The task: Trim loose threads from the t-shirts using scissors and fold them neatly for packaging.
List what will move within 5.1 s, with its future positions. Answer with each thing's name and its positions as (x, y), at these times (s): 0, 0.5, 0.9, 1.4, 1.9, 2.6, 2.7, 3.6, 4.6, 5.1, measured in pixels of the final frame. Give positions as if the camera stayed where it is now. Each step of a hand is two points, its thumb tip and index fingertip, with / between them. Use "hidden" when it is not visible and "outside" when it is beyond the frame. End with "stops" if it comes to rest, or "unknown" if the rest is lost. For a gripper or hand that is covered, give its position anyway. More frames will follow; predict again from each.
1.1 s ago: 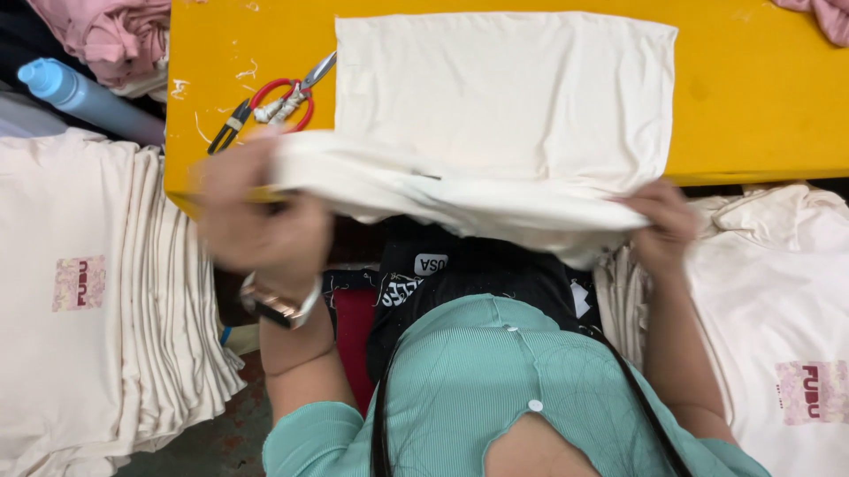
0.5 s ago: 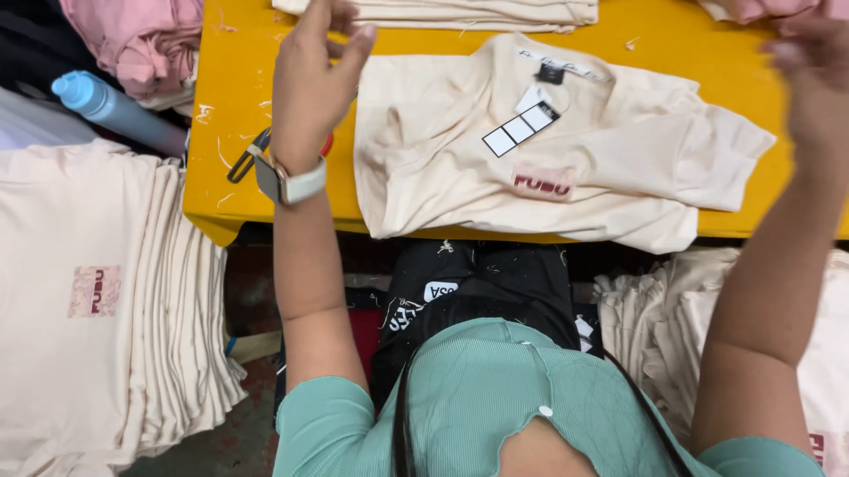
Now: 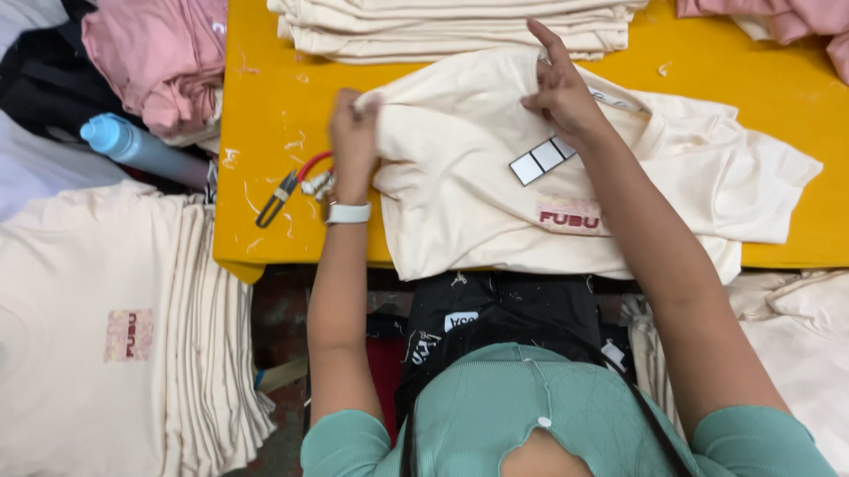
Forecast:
cream FUBU t-shirt: (557, 172) (546, 156) (526, 147) (532, 153) (547, 187) (587, 188) (588, 189) (575, 202) stops
black thread snips: (276, 200) (276, 200) (276, 200) (276, 200) (276, 200) (276, 200) (276, 200) (276, 200) (512, 253) (521, 251)
left hand: (383, 103)/(372, 111) (345, 77)/(345, 98) (376, 75)/(360, 83) (371, 102)/(324, 64) unknown
right hand: (523, 101)/(526, 23) (528, 80)/(557, 12) (531, 81)/(539, 19) (429, 161)/(462, 73) (460, 182)/(468, 115) (568, 245)/(560, 245) (587, 261)/(568, 268) (555, 267)/(556, 249) (549, 260)/(564, 226) (553, 262)/(568, 227)

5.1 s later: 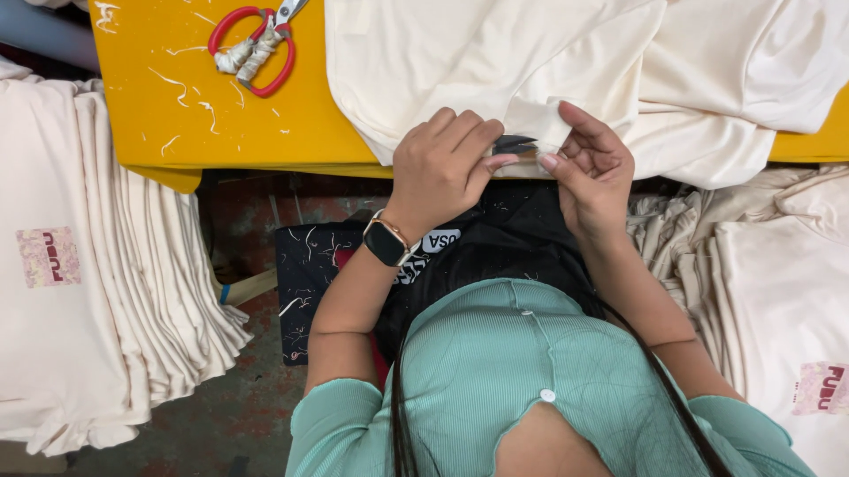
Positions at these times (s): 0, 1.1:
black thread snips: (504, 144) (227, 42)
left hand: (516, 157)/(506, 131) (234, 65)/(227, 44)

